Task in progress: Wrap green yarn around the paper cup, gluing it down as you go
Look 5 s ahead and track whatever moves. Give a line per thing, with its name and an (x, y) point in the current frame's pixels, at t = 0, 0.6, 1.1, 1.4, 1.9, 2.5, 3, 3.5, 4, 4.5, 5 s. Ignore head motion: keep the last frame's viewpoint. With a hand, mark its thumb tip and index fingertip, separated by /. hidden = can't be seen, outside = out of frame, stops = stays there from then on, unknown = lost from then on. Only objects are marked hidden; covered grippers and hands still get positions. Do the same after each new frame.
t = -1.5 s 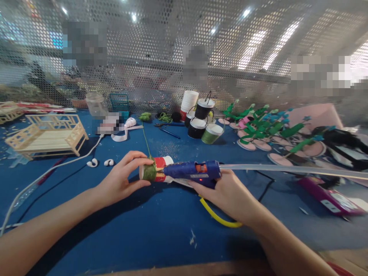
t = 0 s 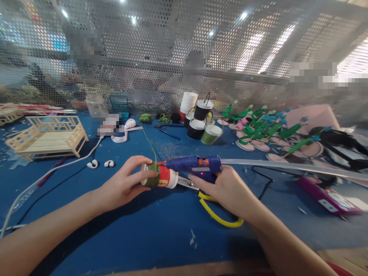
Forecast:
red and white paper cup: (160, 177) (157, 174) (155, 171) (155, 170) (156, 171) (157, 174) (156, 169) (157, 170) (162, 178) (165, 185) (162, 181)
blue hot glue gun: (197, 165) (196, 168) (194, 170) (194, 170) (195, 167) (190, 161) (195, 142) (186, 151) (192, 153) (199, 155) (199, 155)
green yarn strand: (151, 146) (151, 146) (151, 146) (151, 146) (151, 146) (151, 146) (151, 146) (151, 146) (150, 147) (151, 149) (165, 144)
left hand: (148, 181)/(157, 176) (146, 179)/(154, 168) (148, 179)/(153, 164) (148, 178)/(152, 163) (147, 178)/(152, 165) (146, 180)/(153, 170) (143, 177)/(151, 168) (143, 178)/(153, 174) (147, 184)/(157, 181) (148, 189)/(161, 189) (152, 190)/(156, 171)
right hand: (190, 174)/(192, 175) (188, 177)/(191, 179) (187, 179)/(188, 181) (187, 180)/(188, 181) (186, 177)/(190, 179) (185, 171)/(186, 170) (190, 152)/(196, 155) (183, 147)/(184, 154) (154, 155)/(156, 157) (151, 155)/(151, 168) (160, 143)/(167, 149)

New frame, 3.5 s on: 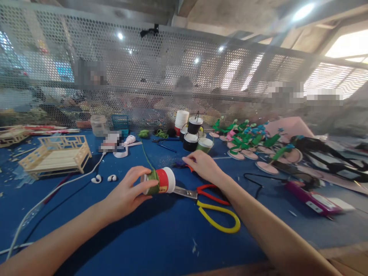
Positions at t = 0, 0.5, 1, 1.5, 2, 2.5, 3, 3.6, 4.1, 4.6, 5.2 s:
red and white paper cup: (160, 181) (165, 188) (168, 194) (165, 190) (168, 194) (169, 193) (164, 188) (166, 192) (168, 195) (165, 189) (162, 186)
blue hot glue gun: (184, 163) (189, 164) (196, 165) (196, 165) (196, 165) (196, 165) (196, 165) (196, 165) hidden hidden (196, 159)
green yarn strand: (147, 157) (153, 159) (154, 161) (166, 156) (161, 159) (156, 160) (154, 159) stops
left hand: (147, 189)/(157, 184) (152, 194)/(161, 191) (153, 199)/(164, 198) (156, 199)/(159, 181) (157, 204)/(161, 189) (154, 201)/(162, 196) (158, 197)/(155, 176) (158, 201)/(160, 180) (159, 206)/(164, 186) (156, 199)/(159, 180) (151, 193)/(158, 183)
right hand: (181, 159)/(183, 165) (157, 167)/(158, 169) (155, 167)/(155, 179) (161, 156)/(167, 161) (158, 163)/(163, 168) (155, 172)/(160, 176) (156, 168)/(162, 173) (155, 170)/(159, 174) (162, 158)/(165, 161) unknown

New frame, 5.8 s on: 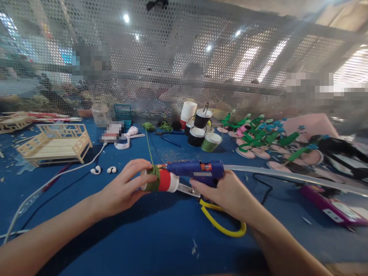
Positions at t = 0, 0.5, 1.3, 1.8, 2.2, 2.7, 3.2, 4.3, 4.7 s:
red and white paper cup: (161, 180) (161, 181) (156, 176) (156, 176) (156, 175) (158, 181) (160, 180) (156, 179) (155, 173)
blue hot glue gun: (198, 169) (197, 171) (197, 176) (197, 178) (197, 179) (199, 174) (197, 171) (197, 175) (195, 178)
left hand: (148, 185)/(156, 180) (149, 185)/(157, 180) (148, 184)/(153, 171) (148, 184)/(152, 169) (148, 184)/(152, 170) (148, 185)/(156, 178) (147, 185)/(156, 181) (146, 184)/(153, 173) (146, 182)/(151, 169)
right hand: (192, 180)/(195, 186) (192, 181)/(194, 187) (191, 185)/(197, 193) (193, 187)/(195, 193) (195, 187)/(197, 195) (193, 184)/(203, 193) (192, 181)/(199, 188) (191, 185)/(197, 190) (191, 187)/(197, 194)

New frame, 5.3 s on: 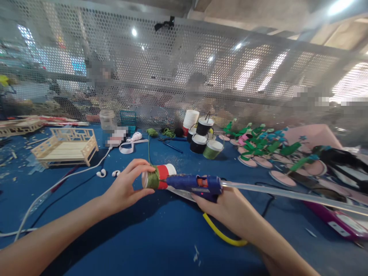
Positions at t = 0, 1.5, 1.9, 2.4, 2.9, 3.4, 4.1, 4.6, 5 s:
red and white paper cup: (159, 176) (163, 182) (168, 185) (168, 192) (174, 200) (176, 201) (169, 193) (166, 190) (159, 181)
blue hot glue gun: (197, 184) (191, 157) hidden hidden hidden hidden (199, 169) stops
green yarn strand: (149, 153) (149, 153) (149, 153) (176, 158) (171, 158) (166, 163) (163, 160) (161, 158) (152, 153)
left hand: (152, 186)/(155, 171) (152, 189)/(161, 185) (148, 187)/(162, 192) (159, 201)/(161, 181) (161, 210)/(166, 189) (157, 206)/(169, 204) (163, 200)/(160, 178) (161, 198)/(159, 178) (154, 184)/(151, 172)
right hand: (194, 193)/(198, 198) (191, 160)/(196, 169) (164, 158)/(167, 173) (173, 151)/(175, 158) (167, 156)/(171, 164) (162, 168)/(167, 174) (163, 169)/(168, 176) (160, 166)/(168, 174) (151, 158)/(158, 165)

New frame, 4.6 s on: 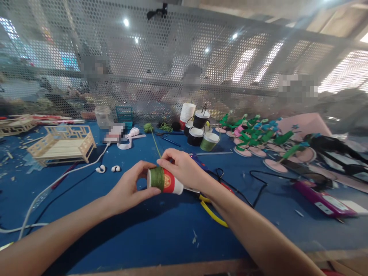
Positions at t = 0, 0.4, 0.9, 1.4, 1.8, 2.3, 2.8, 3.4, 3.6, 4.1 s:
red and white paper cup: (164, 181) (157, 173) (165, 184) (170, 191) (167, 181) (160, 172) (144, 155) (153, 168) stops
blue hot glue gun: (195, 159) (195, 159) (192, 158) (189, 158) (188, 158) (192, 145) (189, 156) (188, 161) stops
green yarn strand: (158, 151) (149, 148) (157, 150) (152, 147) stops
left hand: (159, 188)/(157, 170) (153, 176)/(149, 165) (157, 194)/(160, 168) (160, 201)/(167, 178) (157, 191)/(162, 170) (152, 179)/(155, 163) (143, 164)/(138, 151) (149, 176)/(150, 162) stops
right hand: (157, 159)/(165, 166) (149, 152)/(156, 158) (156, 159)/(162, 167) (164, 153)/(166, 158) (196, 166)/(197, 165) (189, 156)/(191, 155) (180, 165)/(181, 170) (179, 170)/(184, 176) (179, 172)/(188, 180) (181, 171)/(184, 179)

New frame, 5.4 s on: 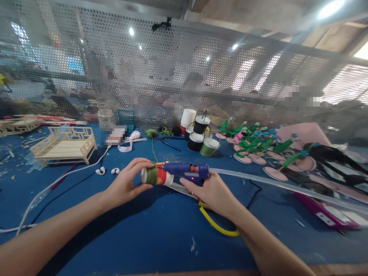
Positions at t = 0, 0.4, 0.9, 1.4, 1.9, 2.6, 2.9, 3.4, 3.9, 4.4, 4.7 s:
red and white paper cup: (157, 176) (158, 175) (157, 175) (156, 174) (156, 174) (159, 179) (158, 178) (158, 178) (155, 173) (160, 177) (166, 183)
blue hot glue gun: (189, 170) (190, 172) (190, 173) (190, 175) (189, 176) (191, 171) (191, 172) (191, 172) (191, 175) (196, 154) (189, 164)
left hand: (151, 182)/(155, 167) (152, 183)/(154, 166) (153, 182)/(153, 165) (152, 181)/(152, 165) (153, 181)/(152, 165) (151, 185)/(158, 174) (151, 183)/(158, 175) (149, 182)/(158, 177) (149, 181)/(153, 167) (151, 185)/(156, 172) (154, 192)/(163, 185)
right hand: (182, 178)/(188, 186) (182, 180)/(186, 186) (182, 180)/(181, 181) (183, 181)/(180, 182) (184, 183)/(183, 184) (185, 179)/(186, 183) (185, 179)/(184, 180) (185, 178)/(181, 177) (184, 182)/(190, 189) (191, 159)/(194, 168) (189, 164)/(196, 172)

